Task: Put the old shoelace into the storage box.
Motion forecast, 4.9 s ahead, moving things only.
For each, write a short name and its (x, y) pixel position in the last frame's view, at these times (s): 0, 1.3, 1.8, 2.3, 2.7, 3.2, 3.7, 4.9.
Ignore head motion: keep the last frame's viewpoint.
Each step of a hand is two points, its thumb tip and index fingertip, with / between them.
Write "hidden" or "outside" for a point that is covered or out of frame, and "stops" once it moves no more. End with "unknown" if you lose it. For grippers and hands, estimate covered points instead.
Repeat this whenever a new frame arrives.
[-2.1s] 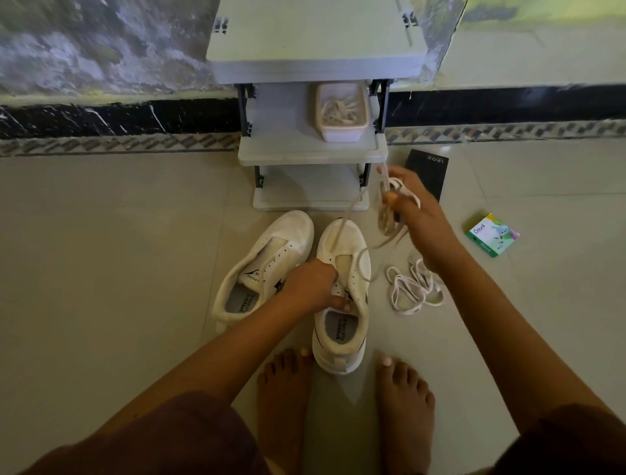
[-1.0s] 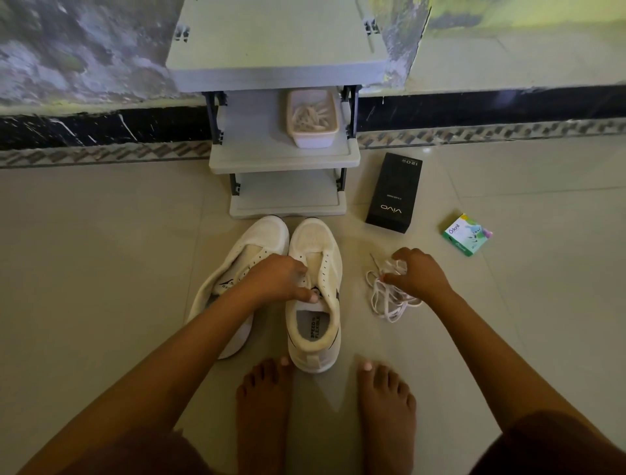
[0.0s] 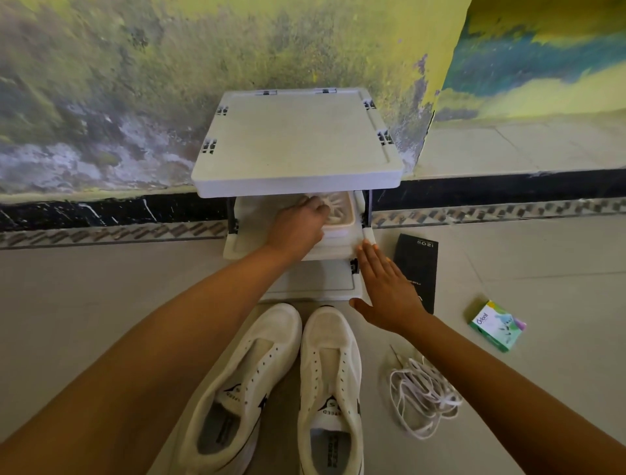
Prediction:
small white plastic box: (335, 215) (378, 349) (347, 344) (317, 340) (274, 354) (273, 363) (313, 352) (282, 353)
translucent orange lid: (335, 209) (369, 337) (326, 374) (230, 331) (143, 386) (149, 409) stops
cream flat shoelace: (335, 208) (364, 343) (341, 342) (318, 341) (276, 357) (275, 364) (316, 351) (181, 320)
cream flat shoelace: (335, 212) (364, 349) (341, 352) (319, 354) (277, 369) (276, 376) (316, 359) (181, 323)
left hand: (318, 225)/(318, 211) (379, 371)/(372, 324) (355, 325)/(354, 298) (235, 281)/(243, 276) (135, 344)/(146, 339) (150, 353)/(152, 341) (328, 386)/(325, 326) (183, 330)/(180, 330)
right hand: (344, 293)/(360, 242) (384, 311)/(361, 314) unknown

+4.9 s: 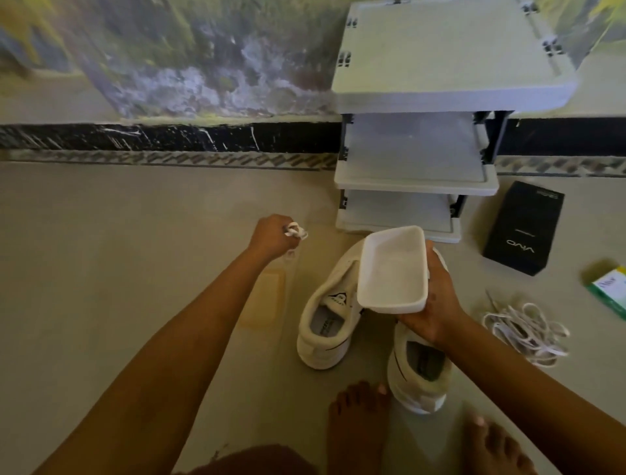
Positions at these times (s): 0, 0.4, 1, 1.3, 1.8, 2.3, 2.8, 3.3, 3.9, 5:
white shoelace: (526, 331) (526, 331) (526, 331) (526, 331) (540, 353) (484, 205) (460, 235) (482, 267) (440, 273) (392, 276)
white shoelace: (528, 337) (528, 337) (528, 337) (528, 337) (549, 360) (495, 214) (464, 245) (487, 274) (441, 279) (392, 282)
small white plastic box: (393, 270) (391, 275) (549, 299) (599, 320) (580, 317) (506, 275) (462, 263) (462, 268) (432, 272) (391, 276)
cream flat shoelace: (294, 232) (310, 253) (304, 252) stops
cream flat shoelace: (294, 235) (310, 256) (303, 256) stops
left hand: (296, 242)/(292, 241) (301, 263)/(309, 242) (469, 265)/(483, 244) (508, 352)/(547, 310) (430, 352)/(417, 348) (458, 223)/(457, 213) (446, 247)/(443, 237) (476, 282)/(472, 248) (392, 240)/(407, 210) (288, 269)/(272, 262)
right hand: (418, 247)/(394, 246) (414, 251)/(387, 249) (585, 278)/(556, 276) (519, 383)/(508, 372) (489, 412)/(494, 380) (482, 330)/(446, 343) (501, 233)/(453, 237) (496, 250)/(451, 241) (466, 253)/(429, 250) (419, 256)/(386, 251)

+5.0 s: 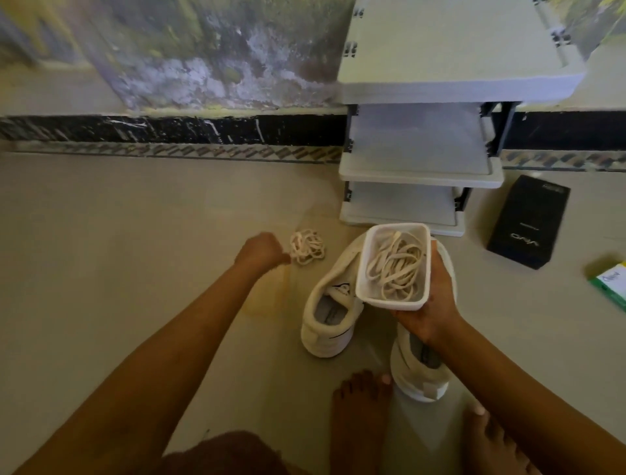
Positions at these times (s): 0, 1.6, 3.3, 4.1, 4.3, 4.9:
white shoelace: (395, 266) hidden (442, 257) (453, 130) (456, 124) (459, 127)
white shoelace: (395, 271) hidden (442, 261) (453, 132) (456, 125) (459, 129)
small white plastic box: (394, 266) (461, 263) (443, 260) (453, 136) (456, 132) (458, 134)
translucent orange lid: (266, 292) (482, 247) (445, 259) (455, 129) stops
left hand: (293, 260)/(277, 253) (492, 290)/(487, 246) (373, 358)/(391, 404) (433, 138)/(427, 138) (438, 124)/(428, 122) (354, 192)/(360, 189)
right hand: (423, 247)/(390, 242) (492, 250)/(445, 249) (492, 235)/(460, 251) (457, 200)/(484, 162) (455, 209)/(485, 166) (397, 221)/(407, 190)

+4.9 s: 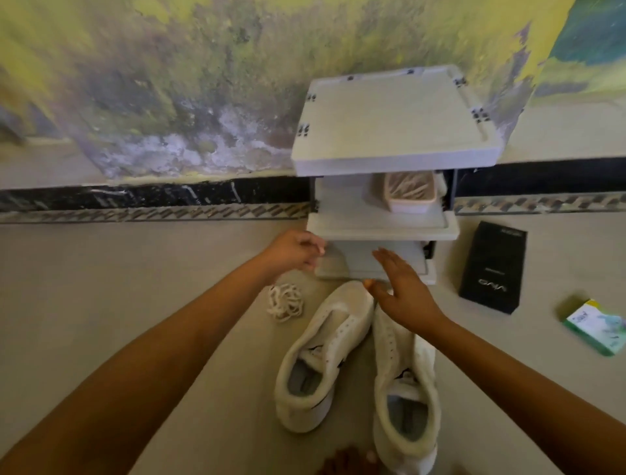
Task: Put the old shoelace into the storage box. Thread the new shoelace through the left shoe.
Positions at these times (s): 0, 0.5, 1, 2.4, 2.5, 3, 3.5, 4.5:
cream flat shoelace: (285, 301) (284, 299) (259, 274) (360, 99) (364, 126) (382, 214) (416, 277) (380, 275)
left hand: (321, 251)/(327, 247) (276, 319)/(277, 301) (253, 258)/(253, 262) (294, 18)/(292, 16) (323, 53)/(326, 50) (400, 119)/(418, 126) (399, 301)/(412, 309) (351, 224)/(347, 213)
right hand: (363, 278)/(371, 246) (318, 307)/(324, 279) (317, 298)/(322, 269) (476, 144)/(467, 168) (468, 161)/(464, 186) (408, 226)/(377, 242) (441, 204)/(417, 203) (386, 282)/(370, 298)

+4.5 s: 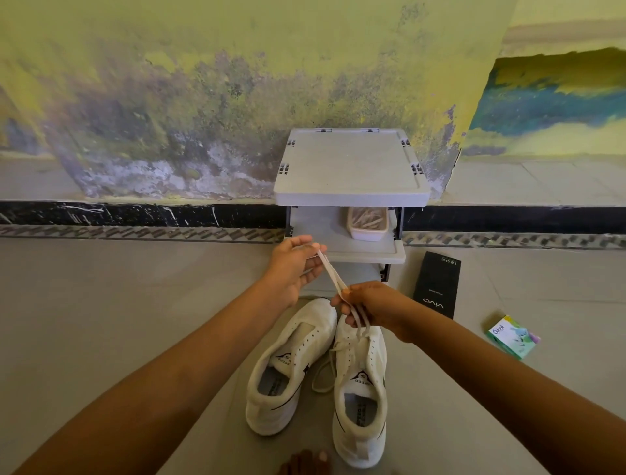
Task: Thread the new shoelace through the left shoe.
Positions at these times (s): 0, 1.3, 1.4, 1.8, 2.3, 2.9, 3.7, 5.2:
cream flat shoelace: (337, 284) (319, 317) (317, 318) (320, 314) (337, 312) (346, 312) (349, 311) (338, 295)
left hand: (317, 246)/(314, 237) (321, 254)/(324, 240) (322, 258)/(325, 239) (338, 259)/(340, 251) (358, 273)/(358, 270) (345, 259)/(347, 254) (336, 249)/(336, 242) (334, 261)/(342, 272)
right hand: (342, 292)/(330, 305) (351, 261)/(342, 264) (348, 257)/(342, 261) (355, 257)/(349, 257) (361, 246)/(353, 250) (349, 256)/(346, 255) (341, 258)/(334, 263) (345, 271)/(346, 291)

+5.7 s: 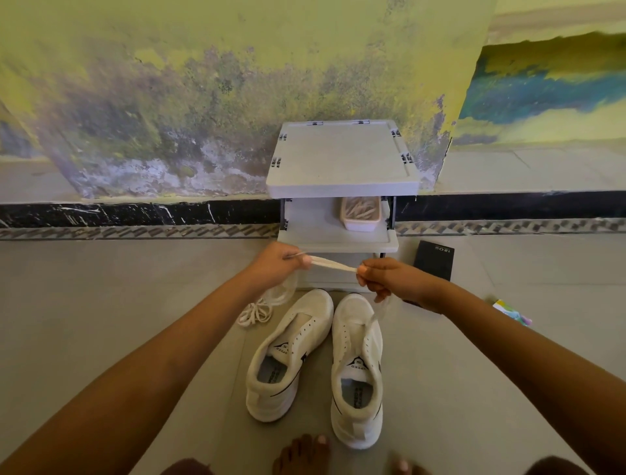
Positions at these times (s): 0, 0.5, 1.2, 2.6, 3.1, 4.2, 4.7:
cream flat shoelace: (328, 263) (322, 279) (331, 312) (341, 328) (364, 323) (364, 332) (300, 318)
white sneaker: (288, 353) (288, 353) (288, 353) (288, 353) (300, 362) stops
left hand: (311, 256)/(313, 265) (256, 271)/(255, 276) (275, 259)/(290, 264) (302, 282)/(300, 275) (301, 355)/(293, 339) (285, 325)/(292, 330) (247, 247)/(247, 248)
right hand: (357, 267)/(356, 285) (394, 282)/(389, 297) (390, 265)/(387, 259) (311, 287)/(305, 292) (310, 323)/(308, 329) (299, 330)/(296, 334) (295, 336)/(306, 308)

